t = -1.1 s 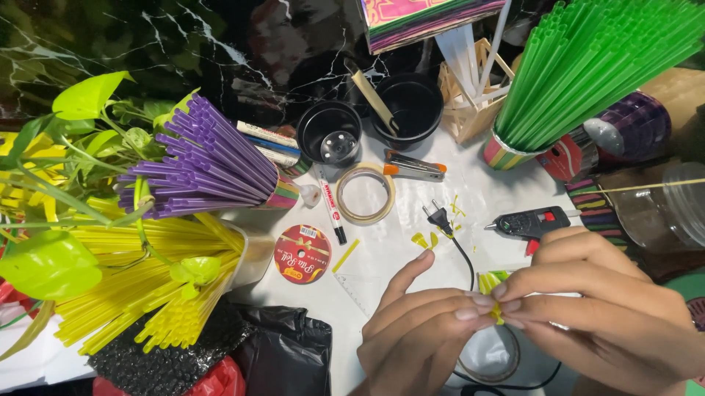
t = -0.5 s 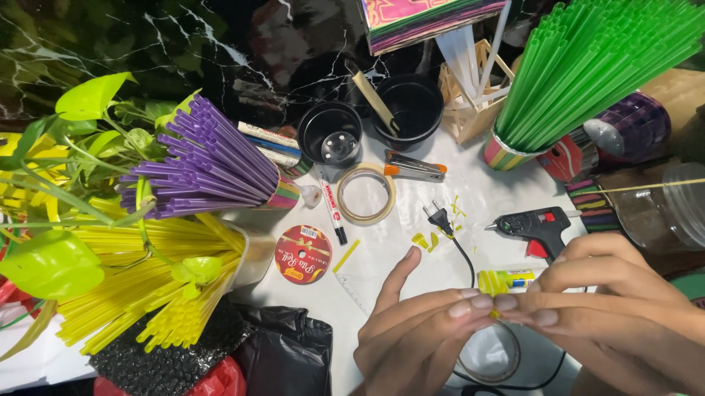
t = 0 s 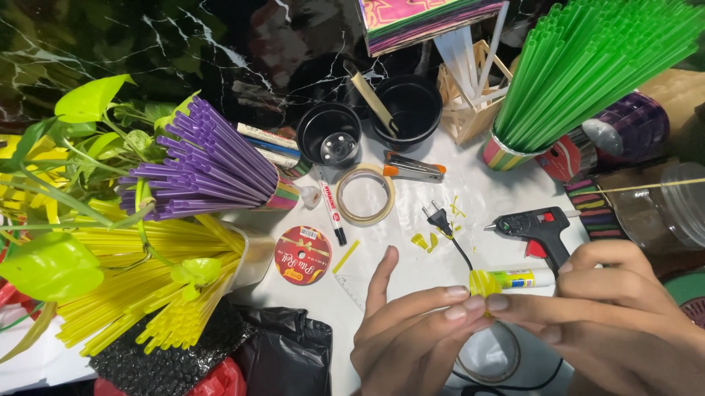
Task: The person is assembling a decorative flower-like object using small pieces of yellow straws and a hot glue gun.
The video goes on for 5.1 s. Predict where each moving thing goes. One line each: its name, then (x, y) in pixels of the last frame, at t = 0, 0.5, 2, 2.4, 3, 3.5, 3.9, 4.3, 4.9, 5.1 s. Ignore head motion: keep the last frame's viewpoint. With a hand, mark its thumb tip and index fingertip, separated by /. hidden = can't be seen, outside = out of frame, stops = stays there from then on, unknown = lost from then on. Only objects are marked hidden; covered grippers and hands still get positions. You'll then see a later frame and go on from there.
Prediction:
left hand: (490, 313)/(464, 312) (487, 317)/(442, 307) (460, 287)/(471, 278) (460, 283)/(467, 276) (468, 285)/(476, 273) (463, 285)/(473, 275) (462, 281)/(477, 284) (468, 283)/(479, 280) stops
right hand: (516, 297)/(492, 291) (509, 306)/(495, 301) (519, 320)/(539, 350) (512, 310)/(505, 308) (526, 327)/(551, 286) (518, 315)/(552, 305) (509, 309)/(565, 262) (504, 307)/(565, 257) (510, 298)/(543, 255) (508, 294)/(545, 257)

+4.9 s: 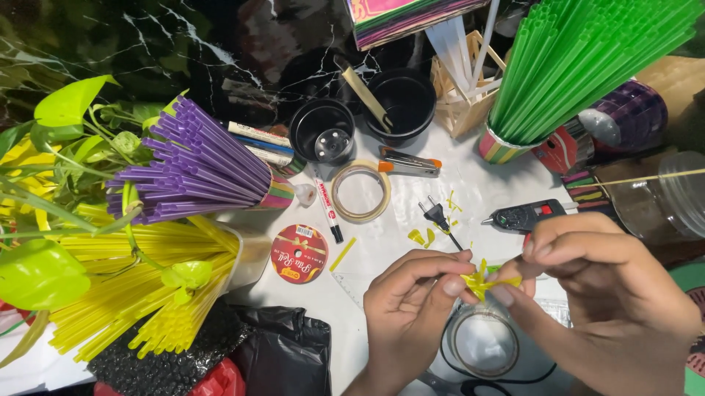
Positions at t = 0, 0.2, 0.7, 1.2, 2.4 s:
right hand: (506, 295)/(539, 251) (504, 291)/(541, 253) (501, 297)/(533, 258) (499, 283)/(531, 250) (494, 285)/(530, 267)

